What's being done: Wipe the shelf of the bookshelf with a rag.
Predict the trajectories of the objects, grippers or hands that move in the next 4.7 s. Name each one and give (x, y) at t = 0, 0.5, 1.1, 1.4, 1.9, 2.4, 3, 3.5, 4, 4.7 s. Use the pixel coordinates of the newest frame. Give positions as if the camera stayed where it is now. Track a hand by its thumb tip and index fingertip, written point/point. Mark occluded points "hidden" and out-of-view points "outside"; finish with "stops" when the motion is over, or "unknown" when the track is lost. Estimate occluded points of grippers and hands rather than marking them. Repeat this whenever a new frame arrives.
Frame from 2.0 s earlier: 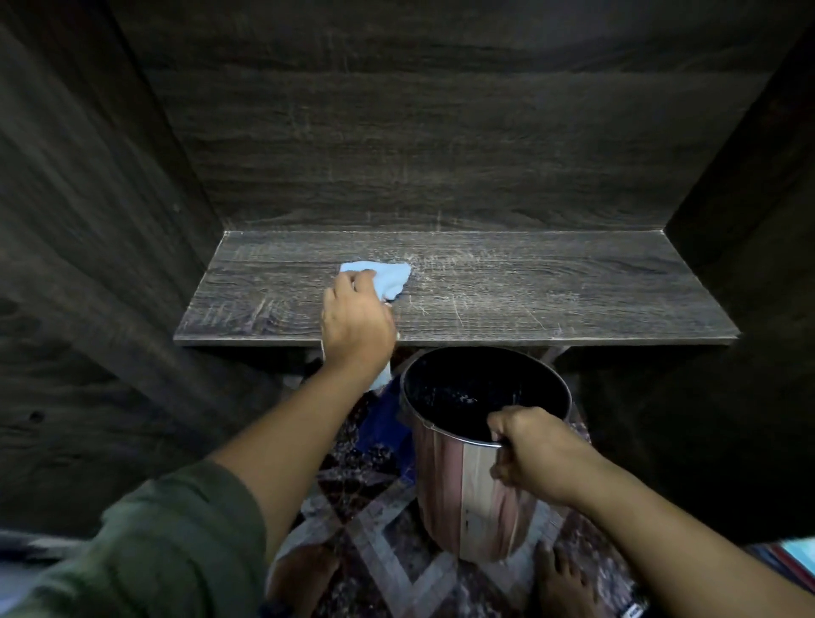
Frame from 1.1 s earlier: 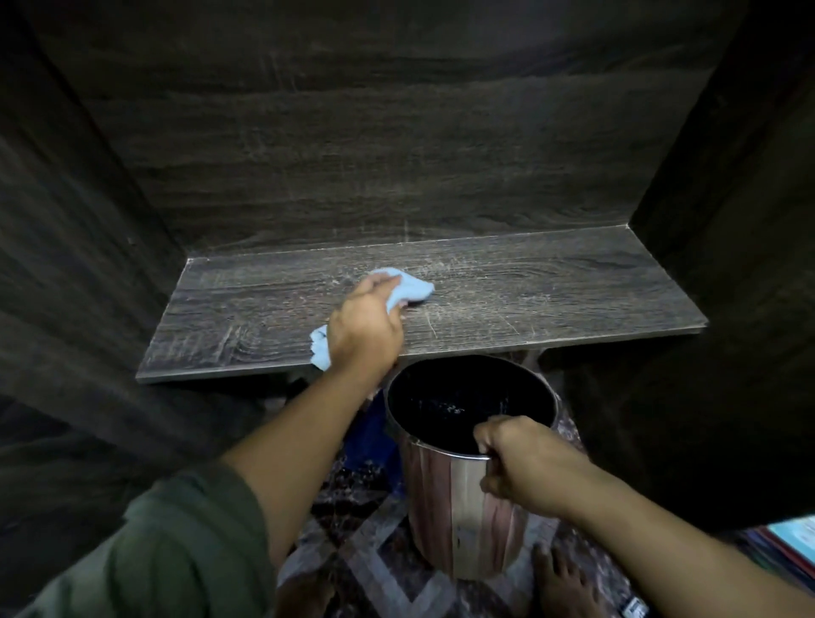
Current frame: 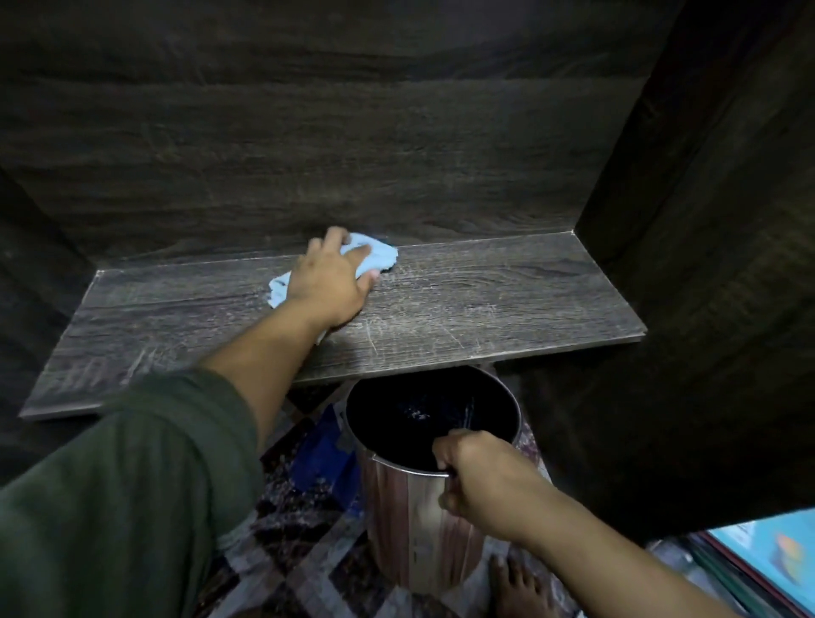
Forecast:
light blue rag: (357, 259) (386, 245) (246, 315) (372, 316) (399, 278) (428, 263) (400, 308) (400, 308) (363, 300) (408, 294)
wood-patterned waste bin: (428, 471) (442, 470) (461, 473) (477, 479) (499, 472) (487, 479) (445, 499) (374, 493) (377, 489) (399, 480)
left hand: (375, 268)/(363, 244) (396, 258)/(390, 229) (258, 302)/(240, 282) (376, 313)/(370, 290) (404, 290)/(409, 272) (422, 266)/(432, 251) (362, 563)/(362, 466) (327, 510)/(335, 479) (319, 531)/(330, 495) (348, 513)/(362, 481)
right hand: (445, 488)/(440, 468) (456, 481)/(446, 459) (473, 489)/(473, 471) (485, 497)/(498, 483) (511, 496)/(527, 488) (504, 497)/(508, 483) (461, 498)/(446, 490) (382, 505)/(382, 491) (387, 309)/(373, 273) (429, 317)/(413, 281)

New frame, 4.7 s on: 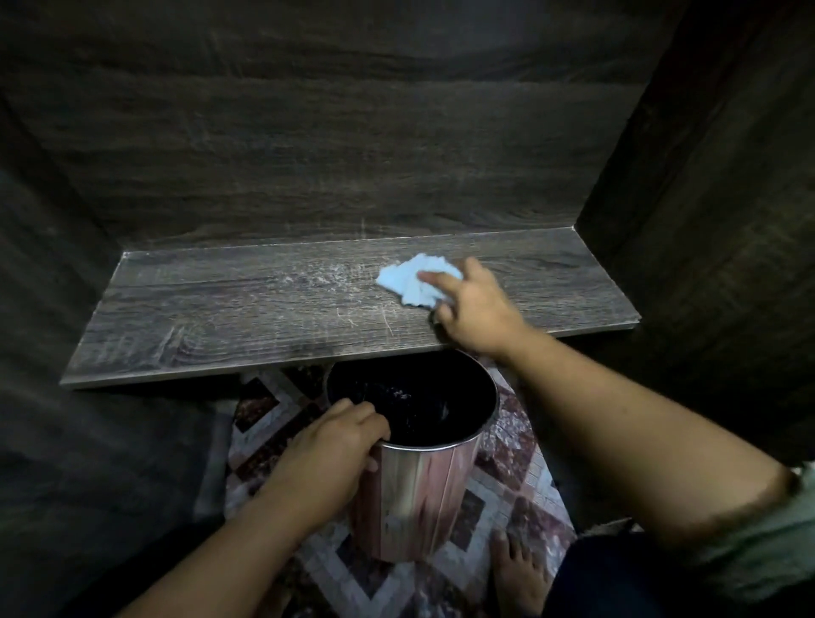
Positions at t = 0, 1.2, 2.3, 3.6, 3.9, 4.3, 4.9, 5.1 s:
light blue rag: (422, 279) (374, 245) (523, 265) (498, 291) (516, 287) (533, 282) (632, 198) outside
wood-patterned waste bin: (413, 449) (392, 455) (399, 463) (471, 441) (499, 416) (490, 410) (494, 398) (494, 398)
left hand: (364, 479)/(380, 448) (342, 490)/(347, 456) (349, 503)/(363, 468) (424, 475)/(438, 457) (464, 438)/(467, 433) (450, 449)/(457, 433) (476, 286)/(458, 234) (527, 53)/outside
right hand: (440, 301)/(426, 267) (387, 259)/(375, 229) (517, 296)/(522, 266) (521, 329)/(504, 284) (539, 321)/(519, 279) (540, 316)/(533, 271) (673, 231)/(630, 188) outside

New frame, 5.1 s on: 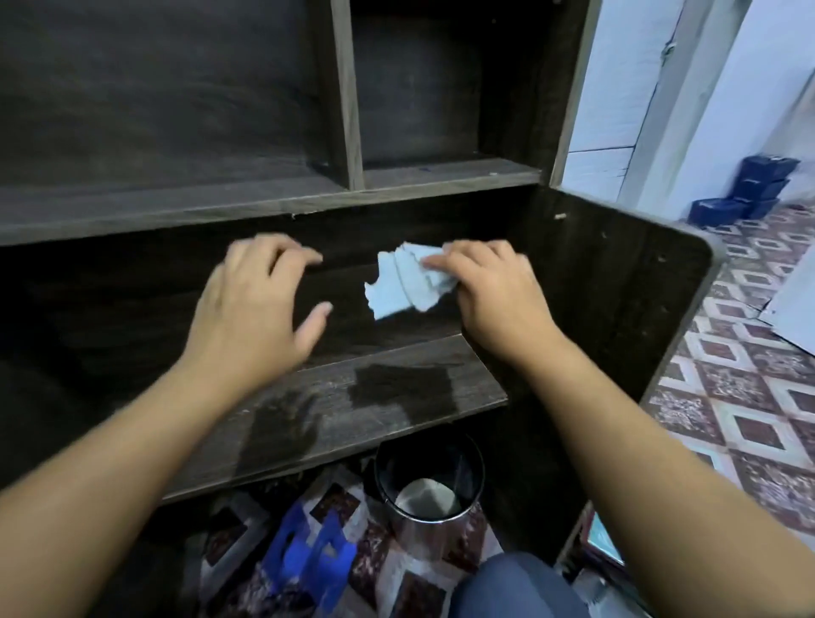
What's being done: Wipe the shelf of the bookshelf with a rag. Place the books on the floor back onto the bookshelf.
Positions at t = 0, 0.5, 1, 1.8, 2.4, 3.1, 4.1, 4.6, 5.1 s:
light blue rag: (410, 279) (412, 155) (442, 164) hidden hidden hidden hidden hidden hidden
book stack with teal cover: (609, 538) (609, 538) (609, 538) (609, 538) (647, 558) (658, 539) (444, 450) (374, 383) (386, 382)
left hand: (321, 310)/(307, 257) (310, 244)/(267, 176) (340, 279)/(295, 209) (640, 599)/(652, 561) (625, 547)/(654, 527) (634, 517)/(656, 516) (451, 458)/(458, 432) (355, 431)/(377, 399) (482, 470)/(481, 429)
right hand: (463, 279)/(430, 258) (461, 161)/(437, 147) (484, 275)/(473, 245) outside/(693, 607) (674, 605)/(681, 547) (709, 571)/(691, 542) (515, 465)/(501, 436) (435, 413)/(412, 397) (492, 495)/(486, 462)

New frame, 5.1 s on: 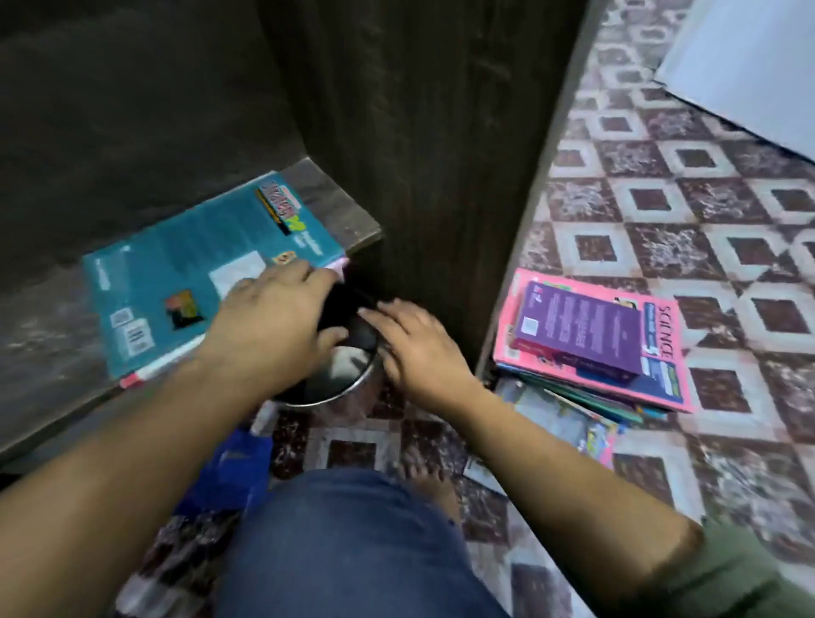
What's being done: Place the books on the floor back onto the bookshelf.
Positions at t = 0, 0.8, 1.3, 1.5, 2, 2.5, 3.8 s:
pink Science workbook: (624, 344) (624, 344) (642, 330) (644, 330) (591, 289) (608, 295) (207, 125)
thick purple and pink novel: (579, 330) (579, 330) (587, 317) (591, 316) (590, 274) (605, 272) outside
left hand: (347, 334)/(336, 279) (511, 328)/(499, 331) (511, 329)/(502, 336) (517, 332)/(498, 345) (518, 336)/(506, 342) (512, 341)/(502, 348) outside
right hand: (380, 354)/(368, 317) (541, 382)/(548, 313) (557, 366)/(556, 306) (551, 364)/(558, 310) (589, 315)/(594, 280) (594, 316)/(606, 273) (107, 144)/(38, 96)

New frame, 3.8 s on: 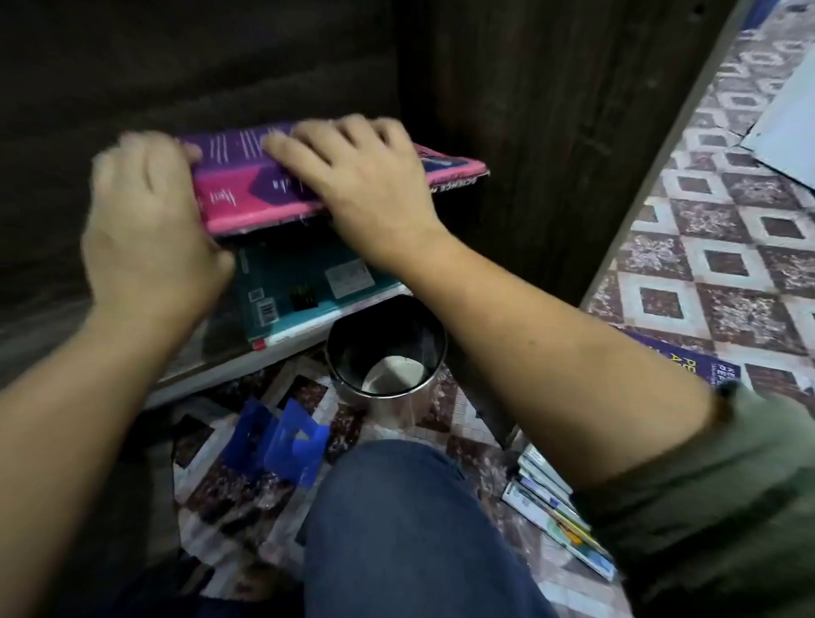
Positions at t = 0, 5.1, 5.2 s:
pink Science workbook: (414, 175) (325, 246) (325, 246)
book stack with dark blue cover: (685, 361) (708, 348) (723, 355)
left hand: (220, 231)/(181, 163) (562, 368)/(554, 370) (562, 368)/(554, 371)
right hand: (319, 174)/(285, 140) (654, 368)/(681, 340) (661, 359)/(690, 333)

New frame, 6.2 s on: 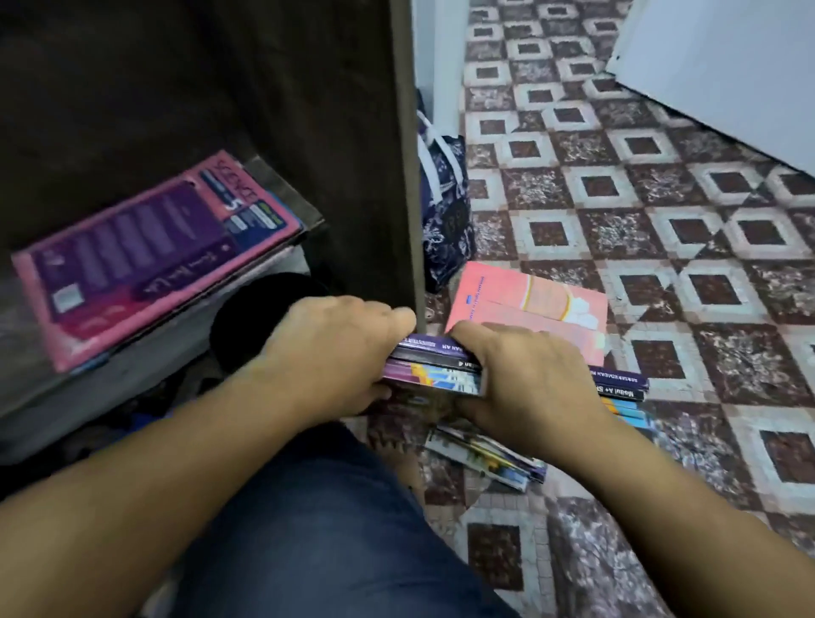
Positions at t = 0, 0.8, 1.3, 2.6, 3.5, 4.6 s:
pink Science workbook: (191, 248) (191, 248) (191, 248) (191, 248) (191, 248) (244, 248)
thick purple and pink novel: (130, 259) (130, 259) (130, 259) (130, 259) (157, 261) (235, 114)
book stack with dark blue cover: (465, 370) (73, 231) (41, 235) outside outside outside
left hand: (408, 379)/(398, 337) (17, 340)/outside outside outside (98, 392)/(33, 336) (128, 310)/(153, 253)
right hand: (435, 388)/(446, 343) (129, 252)/(96, 240) (101, 222)/(72, 202) (2, 387)/outside (187, 320)/(152, 275) (241, 136)/(217, 37)

